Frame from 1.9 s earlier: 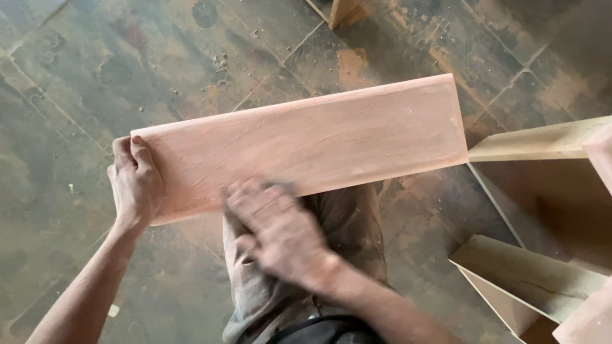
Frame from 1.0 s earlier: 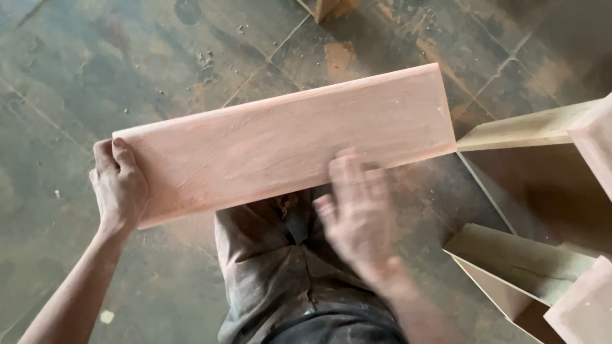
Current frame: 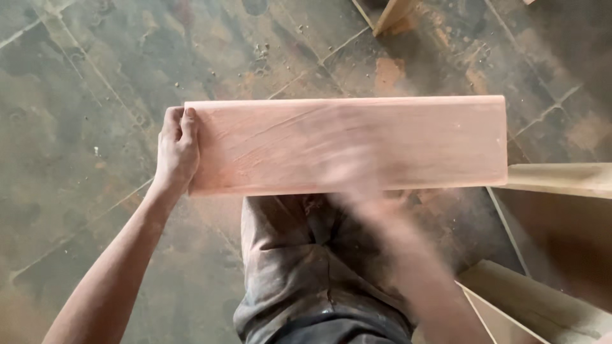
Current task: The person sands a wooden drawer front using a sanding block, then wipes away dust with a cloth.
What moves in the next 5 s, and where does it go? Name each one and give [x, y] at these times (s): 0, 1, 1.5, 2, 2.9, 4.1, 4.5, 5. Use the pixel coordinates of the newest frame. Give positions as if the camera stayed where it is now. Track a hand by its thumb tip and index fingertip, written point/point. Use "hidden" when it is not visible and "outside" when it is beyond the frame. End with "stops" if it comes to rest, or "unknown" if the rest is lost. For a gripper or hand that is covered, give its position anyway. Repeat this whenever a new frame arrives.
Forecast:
dark sandpaper block: [330, 134] [278, 159] [271, 188] [250, 195] [220, 206] [193, 141] [199, 203] [221, 194]
left hand: [189, 106]/[193, 111] [282, 182]/[289, 148] [295, 222]/[295, 178] [302, 195]/[270, 163] [287, 207]/[241, 181] [250, 148]/[200, 107] [260, 213]/[216, 182] [276, 183]/[230, 146]
right hand: [317, 161]/[322, 123] [288, 193]/[281, 162] [390, 67]/[407, 30] [385, 78]/[400, 46] [384, 74]/[397, 44] [384, 79]/[391, 53] [382, 77]/[387, 55] [379, 79]/[383, 58]

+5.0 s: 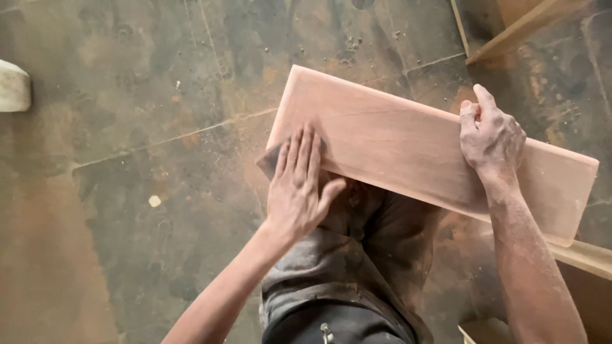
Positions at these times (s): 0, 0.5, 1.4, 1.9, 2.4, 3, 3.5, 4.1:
dark sandpaper block: [290, 156] [435, 153] [397, 142] [384, 134] [364, 154] [443, 165] [450, 150] [284, 131]
left hand: [343, 164]/[313, 116] [456, 192]/[450, 136] [441, 171]/[423, 119] [429, 158]/[408, 114] [414, 178]/[390, 133] [470, 196]/[466, 146] [476, 186]/[465, 133] [337, 141]/[306, 99]
right hand: [468, 101]/[477, 83] [538, 96]/[536, 82] [546, 98]/[556, 87] [542, 103]/[552, 93] [542, 108]/[557, 94] [537, 110]/[554, 96] [538, 112]/[556, 96] [535, 115]/[551, 99]

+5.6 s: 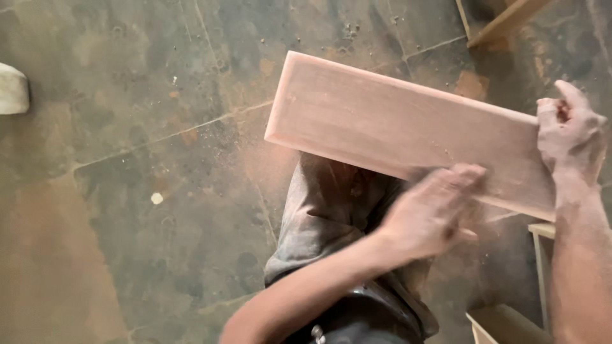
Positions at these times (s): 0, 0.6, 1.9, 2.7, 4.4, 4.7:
dark sandpaper block: [438, 180] [493, 184] hidden [349, 205] [333, 125] [328, 137]
orange cloth: hidden hidden hidden hidden [369, 148] [510, 190]
left hand: [462, 228]/[464, 163] [507, 235]/[523, 170] [358, 135]/[358, 101] [344, 207]/[349, 177] [344, 146]/[342, 111] [334, 150]/[332, 120]
right hand: [547, 100]/[561, 82] [570, 111]/[583, 91] [435, 160]/[408, 117] [364, 202]/[361, 173] [359, 166]/[376, 130] [520, 178]/[529, 169]

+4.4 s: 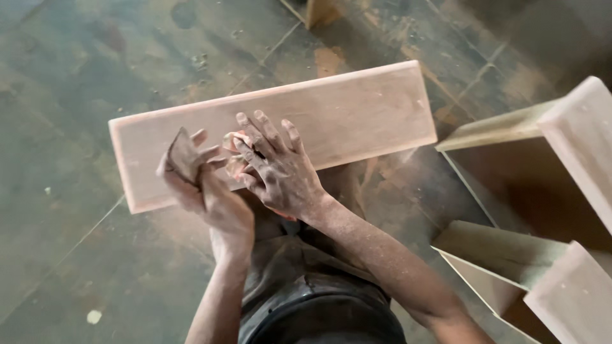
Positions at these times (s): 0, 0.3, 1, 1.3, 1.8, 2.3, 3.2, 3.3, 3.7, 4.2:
dark sandpaper block: [185, 158] [184, 170] [109, 197] [63, 242] [36, 263] [14, 288] [29, 271] [33, 259] [73, 241] [84, 206]
orange cloth: [243, 158] [364, 133] [370, 88] [86, 186] [366, 65] [15, 185] [146, 182] [212, 157] [493, 131] [130, 161]
left hand: [208, 170]/[186, 141] [199, 178]/[177, 154] [130, 201]/[98, 183] [85, 240]/[41, 231] [58, 256]/[14, 250] [32, 272]/outside [50, 262]/[5, 261] [59, 253]/[14, 250] [96, 237]/[58, 226] [108, 203]/[67, 196]
right hand: [244, 177]/[238, 139] [365, 120]/[367, 110] [374, 87]/[368, 73] [123, 216]/[112, 206] [365, 69]/[357, 67] [70, 172]/[26, 162] [190, 208]/[163, 190] [247, 186]/[232, 171] [479, 119]/[474, 107] [167, 173]/[149, 165]

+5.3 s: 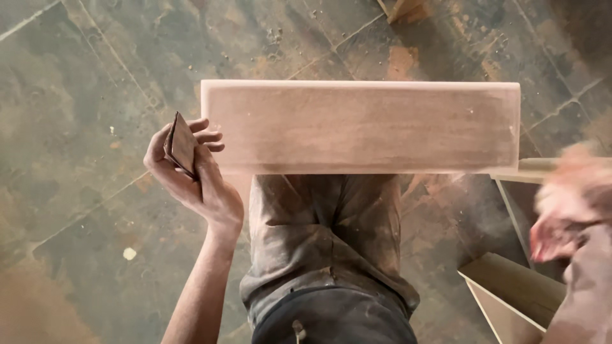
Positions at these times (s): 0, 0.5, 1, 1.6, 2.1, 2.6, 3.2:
dark sandpaper block: [182, 146] [134, 183] [219, 195] [158, 166] [215, 133] [277, 143] hidden
orange cloth: [569, 196] [407, 182] [193, 163] [199, 190] [203, 147] [254, 115] [262, 148]
left hand: [196, 148]/[172, 131] [156, 180]/[121, 162] [173, 177]/[213, 147] [153, 187]/[145, 154] [199, 154]/[218, 118] [268, 165]/[282, 141] [271, 186]/[269, 156]
right hand: [570, 213]/[567, 196] [248, 210]/[222, 218] [228, 221]/[206, 183] [241, 227]/[213, 201] [263, 184]/[239, 151] [277, 177]/[262, 148] [283, 193]/[269, 160]

